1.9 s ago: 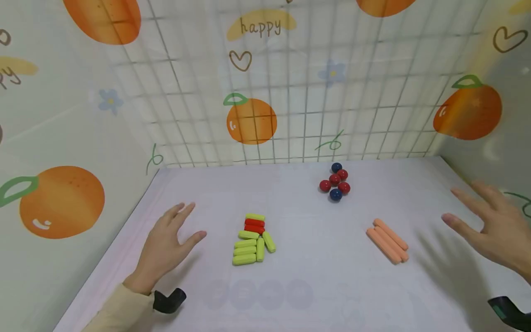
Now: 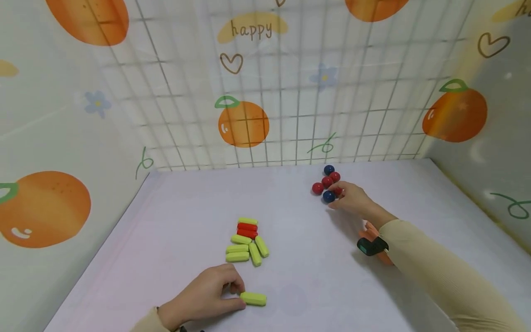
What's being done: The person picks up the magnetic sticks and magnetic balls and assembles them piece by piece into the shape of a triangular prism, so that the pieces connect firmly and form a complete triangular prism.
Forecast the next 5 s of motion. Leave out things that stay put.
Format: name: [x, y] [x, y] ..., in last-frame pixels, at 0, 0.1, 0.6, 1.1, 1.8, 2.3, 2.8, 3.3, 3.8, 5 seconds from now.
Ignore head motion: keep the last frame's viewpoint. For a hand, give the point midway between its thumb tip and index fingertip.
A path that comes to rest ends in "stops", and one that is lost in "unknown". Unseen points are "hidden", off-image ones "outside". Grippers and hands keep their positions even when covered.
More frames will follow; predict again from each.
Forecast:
lime green magnetic stick: [253, 299] [254, 299] [256, 298] [266, 292] [274, 286] [282, 295] [285, 295] [297, 293] [299, 289] [295, 273]
blue magnetic ball: [329, 196] [329, 196] [327, 201] [315, 241] [294, 275] [291, 274] [283, 271] [279, 276] [279, 278] [275, 273]
red magnetic ball: [339, 191] [339, 191] [339, 191] [339, 191] [339, 191] [339, 191] [339, 191] [339, 191] [334, 189] [313, 264]
left hand: [243, 299] [244, 300] [245, 299] [255, 295] [263, 290] [271, 301] [282, 272] [279, 279] [277, 280] [275, 276]
right hand: [327, 198] [327, 198] [324, 203] [312, 243] [290, 278] [293, 278] [313, 236] [339, 192] [332, 193] [311, 267]

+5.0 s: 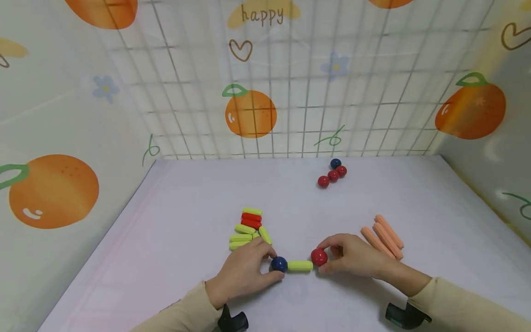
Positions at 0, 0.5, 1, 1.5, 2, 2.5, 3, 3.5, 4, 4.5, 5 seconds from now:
lime green magnetic stick: [300, 266] [300, 264] [304, 265] [315, 264] [321, 265] stops
blue magnetic ball: [279, 265] [279, 265] [283, 265] [294, 264] [300, 266] [299, 266] [299, 266] [299, 266] [299, 266] [297, 268] [297, 270]
red magnetic ball: [319, 257] [320, 261] [324, 262] [336, 262] stops
lime green magnetic stick: [238, 245] [238, 245] [238, 245] [238, 245] [243, 248] [244, 250] [242, 252] [260, 245] [299, 242] stops
left hand: [279, 268] [279, 268] [268, 249] [245, 247] [234, 246] [240, 251] [235, 256] [256, 252] [295, 252] [301, 255] [300, 256]
right hand: [315, 260] [316, 263] [320, 266] [331, 266] stops

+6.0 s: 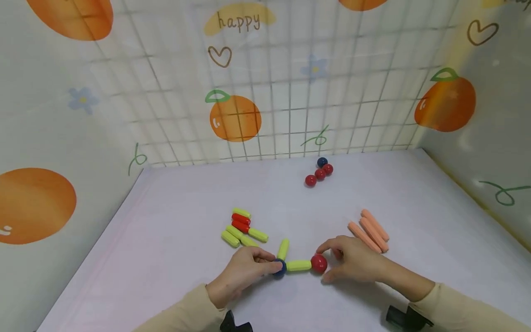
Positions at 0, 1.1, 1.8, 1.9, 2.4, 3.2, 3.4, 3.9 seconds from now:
red magnetic ball: [310, 181] [309, 181] [309, 182] [309, 183] [310, 187] [301, 230] [299, 236] [297, 243]
right hand: [317, 264] [308, 180] [308, 183] [307, 184] [309, 188] [299, 232] [296, 238] [294, 247]

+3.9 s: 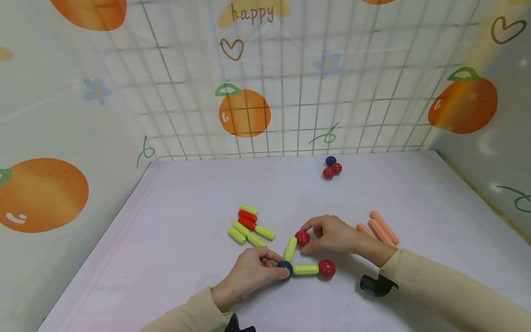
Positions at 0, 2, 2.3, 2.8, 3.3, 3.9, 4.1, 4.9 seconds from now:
lime green magnetic stick: [306, 270] [325, 258] [319, 245] stops
blue magnetic ball: [285, 270] [327, 280] [334, 262] stops
red magnetic ball: [327, 268] [325, 240] [308, 231] stops
lime green magnetic stick: [290, 249] [307, 268] [313, 264] stops
red magnetic ball: [302, 238] [289, 257] [292, 265] stops
lime green magnetic stick: [236, 236] [236, 236] [236, 236] [237, 235] [238, 241] [261, 243] [278, 235] [303, 240]
right hand: [299, 242] [330, 247] [319, 243] [332, 265] stops

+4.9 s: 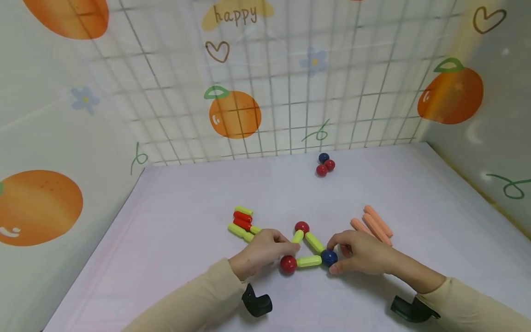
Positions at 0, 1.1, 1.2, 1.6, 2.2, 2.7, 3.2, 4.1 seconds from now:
lime green magnetic stick: [297, 239] [295, 245] [295, 245] [293, 248] stops
lime green magnetic stick: [236, 230] [236, 230] [236, 230] [236, 230] [236, 230] [240, 235] [243, 240] [231, 239]
left hand: [292, 248] [290, 256] [290, 257] [290, 266] [251, 245] [246, 242] [245, 245] [228, 241]

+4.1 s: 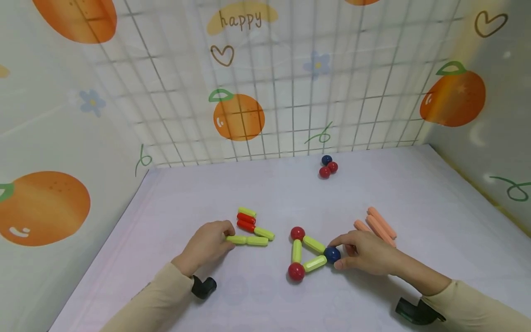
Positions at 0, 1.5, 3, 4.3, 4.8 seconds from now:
lime green magnetic stick: [315, 264] [315, 264] [307, 257] stops
red magnetic ball: [296, 271] [296, 271] [287, 259] stops
lime green magnetic stick: [297, 251] [297, 251] [295, 240] stops
lime green magnetic stick: [236, 240] [222, 251] [282, 240] [287, 248] [287, 250]
lime green magnetic stick: [257, 241] [235, 256] hidden [236, 254] [236, 254]
left hand: [232, 242] [219, 253] [281, 246] [284, 254] [285, 258]

